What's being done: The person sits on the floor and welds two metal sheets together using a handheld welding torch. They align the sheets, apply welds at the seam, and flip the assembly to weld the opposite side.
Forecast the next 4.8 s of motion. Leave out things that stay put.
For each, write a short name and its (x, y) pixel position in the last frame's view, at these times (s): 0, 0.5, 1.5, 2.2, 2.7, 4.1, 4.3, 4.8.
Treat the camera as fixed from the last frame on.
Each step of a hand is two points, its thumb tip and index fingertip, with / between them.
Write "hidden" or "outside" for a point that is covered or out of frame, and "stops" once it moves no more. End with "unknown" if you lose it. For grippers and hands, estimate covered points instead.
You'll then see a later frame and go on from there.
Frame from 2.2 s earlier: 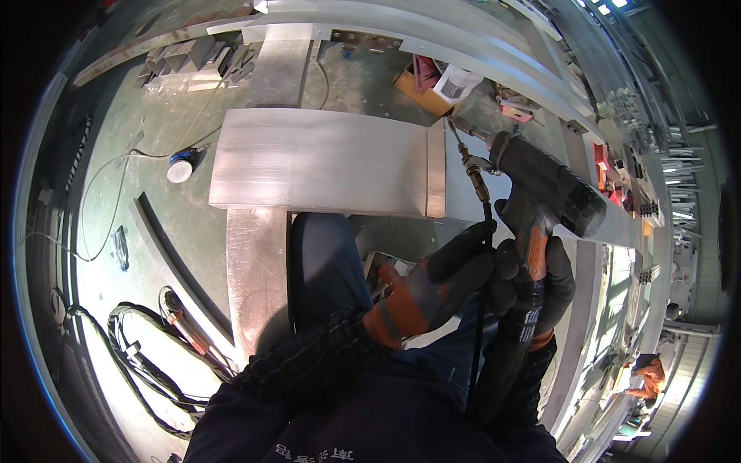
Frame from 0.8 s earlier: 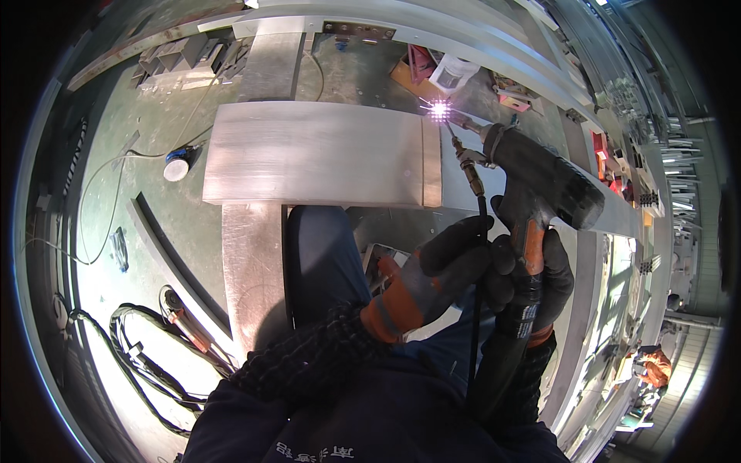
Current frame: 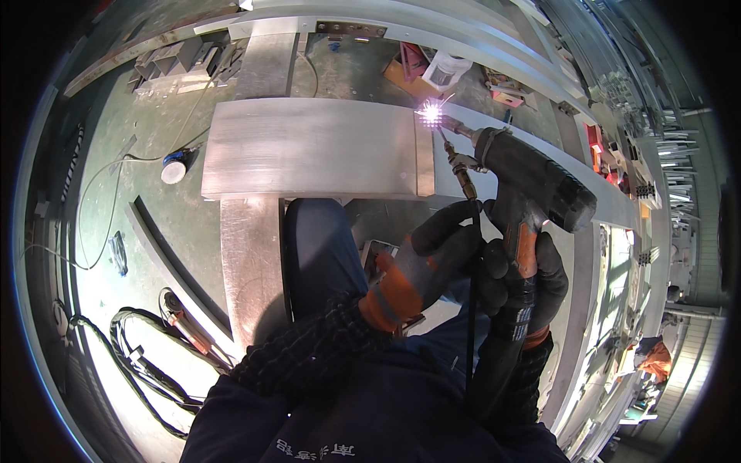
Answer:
black handheld welding torch: (529, 184) (530, 195) (529, 218) (527, 231) (528, 242) (523, 280) (531, 293) (528, 261)
left hand: (465, 235)/(475, 208) (466, 236)/(470, 206) (469, 253)/(474, 214) (469, 262)/(477, 231) (470, 272)/(475, 234) (470, 309)/(476, 270) (473, 317)/(477, 274) (471, 298)/(477, 254)
right hand: (553, 236)/(504, 246) (553, 243)/(501, 251) (550, 268)/(498, 272) (547, 280)/(497, 249) (551, 298)/(493, 276) (542, 331)/(492, 314) (542, 348)/(510, 312) (541, 320)/(507, 292)

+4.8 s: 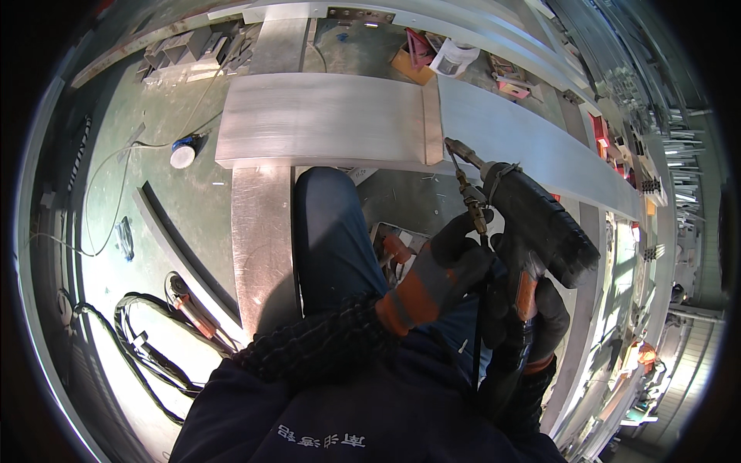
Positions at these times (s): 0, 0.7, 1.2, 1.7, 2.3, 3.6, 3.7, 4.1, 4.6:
black handheld welding torch: (535, 227) (533, 229) (531, 240) (528, 251) (575, 304) (571, 316) (575, 315) (651, 278) (614, 215)
tapered aluminium box panel: (535, 144) (535, 144) (535, 144) (535, 144) (572, 170) (596, 174) (594, 176) (603, 184) (598, 155)
left hand: (481, 263)/(485, 221) (481, 258)/(487, 221) (482, 268)/(484, 231) (482, 282)/(484, 238) (471, 187)/(509, 136) (509, 144)/(509, 105) (510, 139)/(510, 94) (479, 165)/(438, 117) (465, 163)/(462, 145)
right hand: (551, 287)/(515, 261) (552, 278)/(510, 262) (541, 297)/(507, 270) (546, 307)/(512, 274) (573, 347)/(548, 328) (560, 354)/(545, 337) (563, 355)/(547, 336) (647, 319)/(624, 324) (622, 269)/(588, 276)

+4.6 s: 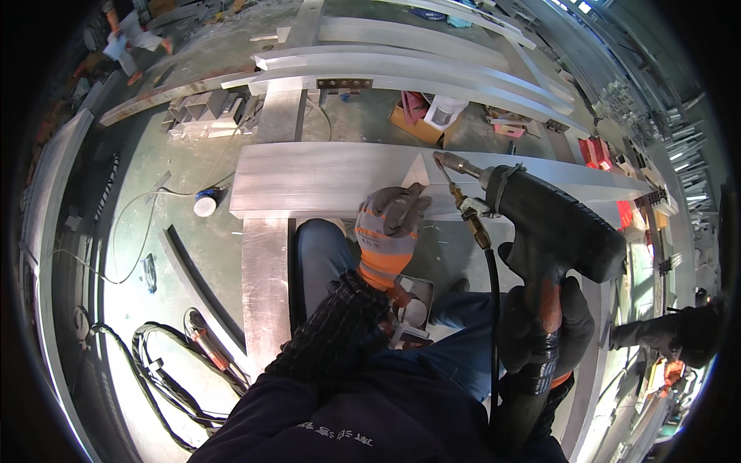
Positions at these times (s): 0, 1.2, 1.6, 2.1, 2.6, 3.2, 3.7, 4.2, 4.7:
black handheld welding torch: (550, 227) (529, 217) (531, 217) (532, 227) (532, 242) (539, 258) (538, 273) (542, 322) (461, 332)
tapered aluminium box panel: (538, 176) (534, 170) (534, 169) (534, 173) (536, 178) (540, 193) stops
left hand: (424, 207)/(418, 192) (424, 209)/(421, 197) (424, 207)/(420, 198) (425, 205)/(421, 197) (422, 207)/(421, 194) (415, 199)/(402, 199) (322, 178)/(314, 170) (314, 170)/(291, 154) (437, 202)/(399, 133)
right hand: (573, 277)/(527, 288) (571, 275)/(517, 269) (570, 275)/(511, 259) (573, 284)/(512, 282) (573, 294)/(512, 312) (573, 302)/(519, 317) (570, 319)/(514, 320) (545, 373)/(522, 337) (464, 361)/(455, 341)

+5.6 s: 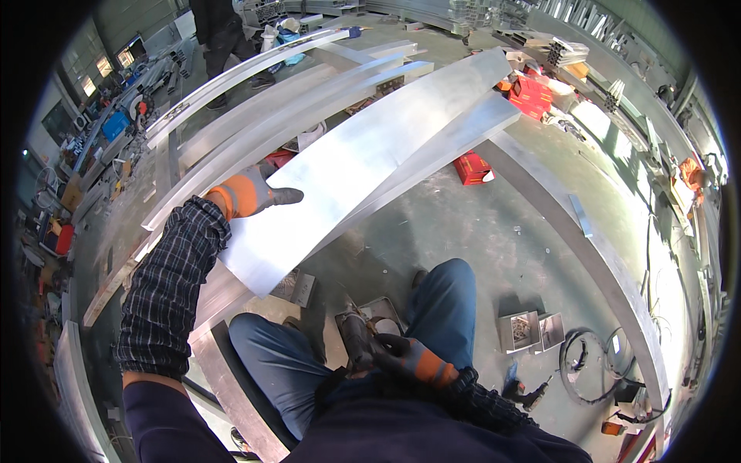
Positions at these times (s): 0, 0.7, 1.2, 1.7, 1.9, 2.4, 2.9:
black handheld welding torch: (358, 340) (352, 340) (356, 340) (339, 357) (343, 343) stops
tapered aluminium box panel: (370, 153) (351, 175) (354, 172) (366, 156) (367, 160) (371, 155) (382, 149)
left hand: (299, 198)/(268, 183) (280, 215)/(272, 203) (288, 216)/(289, 192) (332, 268)/(304, 207) (336, 269)/(312, 210) (337, 268)/(313, 211) (345, 272)/(320, 213)
right hand: (377, 354)/(373, 343) (376, 353)/(371, 340) (378, 356)/(377, 342) (368, 373)/(361, 355) (380, 361)/(374, 350) (389, 240)/(383, 236) (400, 153)/(392, 156)

